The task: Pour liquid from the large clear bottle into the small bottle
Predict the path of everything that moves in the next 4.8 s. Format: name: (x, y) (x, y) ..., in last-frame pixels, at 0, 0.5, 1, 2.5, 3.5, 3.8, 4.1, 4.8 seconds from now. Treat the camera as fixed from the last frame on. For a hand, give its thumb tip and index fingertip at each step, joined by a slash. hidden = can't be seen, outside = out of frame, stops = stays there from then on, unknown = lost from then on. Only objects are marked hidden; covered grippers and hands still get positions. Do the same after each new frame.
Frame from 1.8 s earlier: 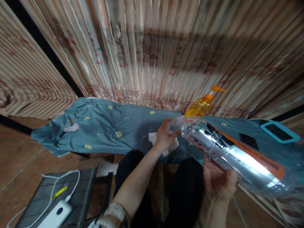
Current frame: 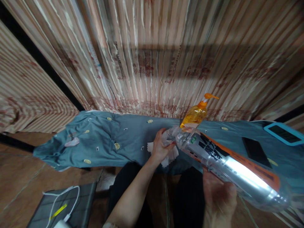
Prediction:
large clear bottle with silver and orange label: (229, 167) (231, 170) (234, 171) stops
right hand: (230, 179)/(235, 157) (230, 178)/(229, 160) (231, 181)/(233, 165) (231, 183)/(232, 165) (231, 184)/(234, 166) (231, 184)/(232, 166) (231, 184)/(233, 163) (230, 184)/(230, 167)

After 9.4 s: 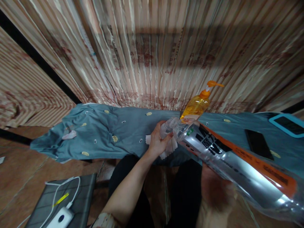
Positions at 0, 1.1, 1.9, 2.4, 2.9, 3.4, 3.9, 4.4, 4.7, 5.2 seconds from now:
right hand: (226, 177)/(231, 161) (229, 177)/(244, 158) (225, 179)/(238, 155) (226, 178)/(236, 155) (228, 180)/(237, 157) (229, 181)/(236, 156) (232, 182)/(236, 157) (231, 181)/(236, 157) (229, 180)/(236, 156) (228, 179)/(238, 156)

